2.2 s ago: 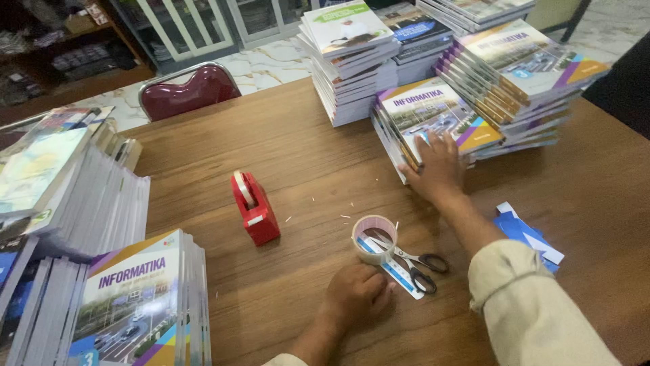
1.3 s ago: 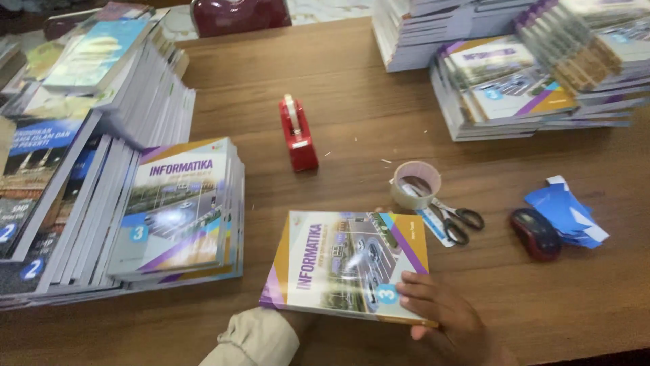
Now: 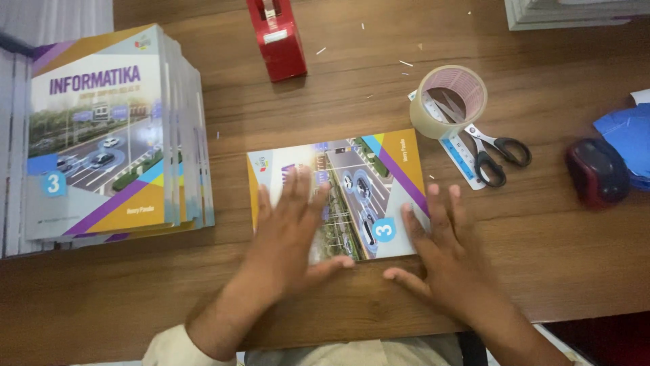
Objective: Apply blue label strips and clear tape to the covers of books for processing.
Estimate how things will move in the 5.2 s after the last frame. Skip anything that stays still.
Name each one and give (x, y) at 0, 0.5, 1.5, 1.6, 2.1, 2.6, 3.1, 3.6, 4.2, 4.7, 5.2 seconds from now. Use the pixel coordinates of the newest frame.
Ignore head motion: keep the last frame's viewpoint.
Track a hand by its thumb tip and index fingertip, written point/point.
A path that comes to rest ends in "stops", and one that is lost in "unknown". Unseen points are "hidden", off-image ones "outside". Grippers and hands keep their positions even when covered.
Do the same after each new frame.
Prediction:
Informatika textbook: (340, 203) (343, 200) (353, 206) stops
blue label strip: hidden hidden outside outside outside (400, 220) (385, 235) (376, 237) (355, 196) (333, 172) (326, 175)
black-handled scissors: (477, 139) (477, 139) (477, 139) (477, 139) (477, 139) (477, 139) (491, 149) (480, 159) (592, 238) (383, 163) (368, 186)
wide roll of clear tape: (448, 102) (448, 102) (448, 102) (448, 102) (448, 102) (448, 102) (448, 102) (448, 102) (473, 150) (481, 154) (481, 154)
left hand: (353, 261)/(327, 180) (375, 271)/(372, 206) (584, 329)/(601, 291) (583, 314)/(589, 276) (539, 313)/(545, 280) (398, 218)/(388, 215) (381, 216)/(378, 224) (381, 210)/(384, 217) (358, 194)/(356, 198) (336, 172)/(338, 175) (333, 173)/(334, 180)
right hand: (384, 279)/(404, 207) (387, 277)/(405, 214) outside outside outside (414, 246)/(423, 245) (502, 183)/(521, 160) (490, 198)/(515, 149) (590, 270)/(594, 243) (380, 213)/(381, 156) (362, 242)/(372, 181)

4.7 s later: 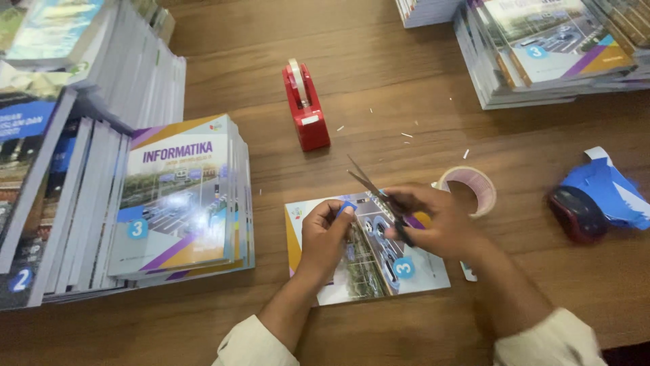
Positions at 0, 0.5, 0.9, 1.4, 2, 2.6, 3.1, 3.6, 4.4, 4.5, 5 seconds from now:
blue label strip: (347, 209) (343, 212) (342, 218) (341, 222) (341, 222) (340, 223) (340, 221) (340, 222) (342, 221) (342, 219) (354, 207)
black-handled scissors: (386, 201) (376, 221) (376, 220) (375, 222) (375, 223) (375, 222) (374, 220) (373, 221) (374, 219) (377, 216) (411, 168)
right hand: (388, 235)/(384, 192) (375, 263)/(379, 215) (378, 262)/(378, 213) (377, 256)/(375, 213) (379, 254)/(376, 217) (378, 251)/(376, 216) (379, 246)/(377, 215) (381, 243)/(380, 214) (384, 235)/(385, 216) (382, 232)/(383, 215) (408, 202)/(428, 152)

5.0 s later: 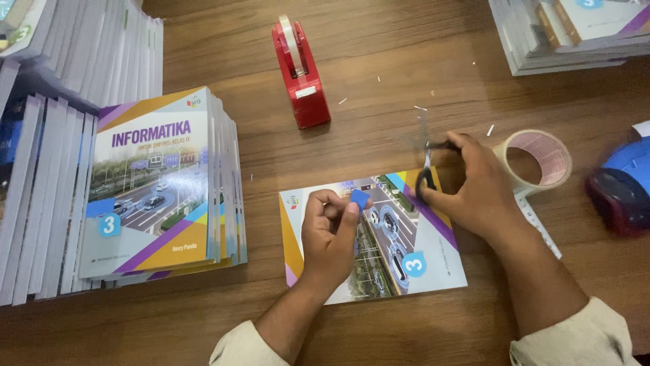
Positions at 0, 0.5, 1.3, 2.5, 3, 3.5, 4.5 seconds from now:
Informatika textbook: (371, 236) (371, 236) (333, 194) (323, 186) stops
blue label strip: (359, 201) (372, 216) (358, 214) (353, 217) stops
black-handled scissors: (427, 150) (444, 130) (426, 141) (429, 132) stops
blue and white ruler: (536, 224) (536, 224) (536, 224) (536, 224) (548, 272) (512, 290) (374, 195)
wide roll of clear tape: (533, 163) (533, 163) (533, 163) (533, 163) (559, 180) (561, 193) (561, 193)
left hand: (353, 205)/(346, 204) (371, 229)/(376, 191) (364, 226)/(366, 198) (397, 292)/(388, 245) (508, 248)/(496, 191) (497, 253)/(493, 205) (317, 204)/(307, 179)
right hand: (422, 192)/(448, 133) (450, 164)/(469, 137) (434, 179)/(448, 143) (520, 250)/(519, 229) (498, 337)/(502, 319) (490, 357)/(493, 350) (394, 203)/(392, 175)

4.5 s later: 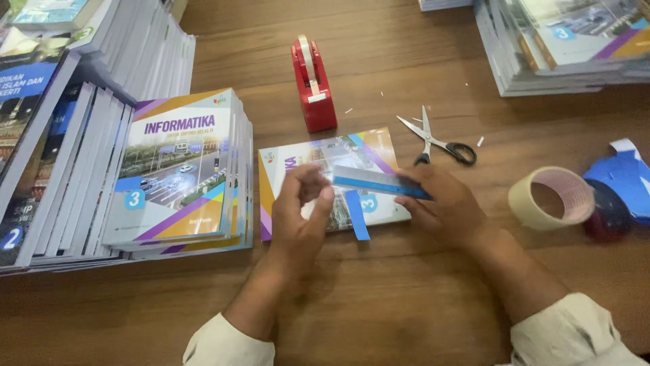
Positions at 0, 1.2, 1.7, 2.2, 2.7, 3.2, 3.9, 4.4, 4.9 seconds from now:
blue label strip: (356, 216) (354, 222) (355, 222) (356, 225) (356, 225) (356, 228) stops
blue and white ruler: (380, 182) (394, 200) (394, 197) (392, 201) stops
left hand: (329, 190)/(321, 170) (356, 233)/(347, 205) (363, 236)/(345, 202) (365, 240)/(352, 199) (364, 241)/(352, 199) (362, 245)/(352, 203) stops
right hand: (397, 197)/(396, 172) (417, 228)/(407, 204) stops

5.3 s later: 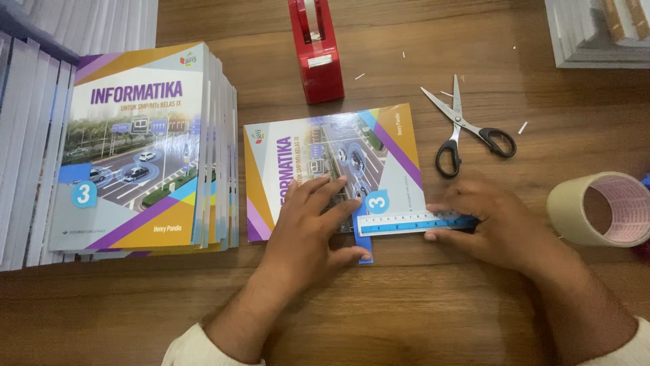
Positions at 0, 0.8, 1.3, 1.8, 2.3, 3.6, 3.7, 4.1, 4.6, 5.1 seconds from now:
blue and white ruler: (416, 222) (417, 222) (416, 222) (416, 222) (416, 223) (417, 222) (417, 222) (417, 221) (425, 207) (445, 175)
right hand: (429, 240)/(425, 208) (431, 240)/(426, 210) (430, 240)/(426, 208) (432, 239)/(427, 208) (432, 239)/(425, 208) (431, 238)/(426, 208) (431, 238)/(426, 209) (431, 239)/(426, 209) (440, 222)/(434, 194) (446, 196)/(463, 169)

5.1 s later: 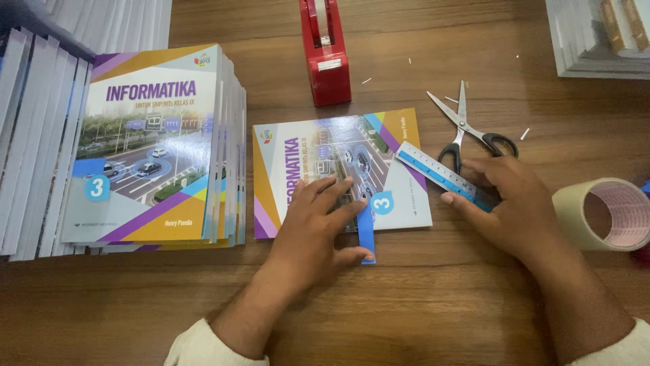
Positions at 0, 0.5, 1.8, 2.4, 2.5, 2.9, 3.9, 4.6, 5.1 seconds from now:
blue and white ruler: (447, 178) (442, 178) hidden hidden hidden (443, 199) stops
small piece of clear tape: hidden hidden hidden (324, 65) (330, 75) (335, 149) (369, 212) (366, 208) (364, 204)
right hand: (448, 199)/(464, 173) (463, 184)/(469, 158) (316, 66)/(338, 43) (332, 86)/(341, 68) (340, 94)/(340, 76) (325, 156)/(327, 139) (380, 222)/(370, 217) (379, 223)/(361, 196) (371, 216)/(363, 186)

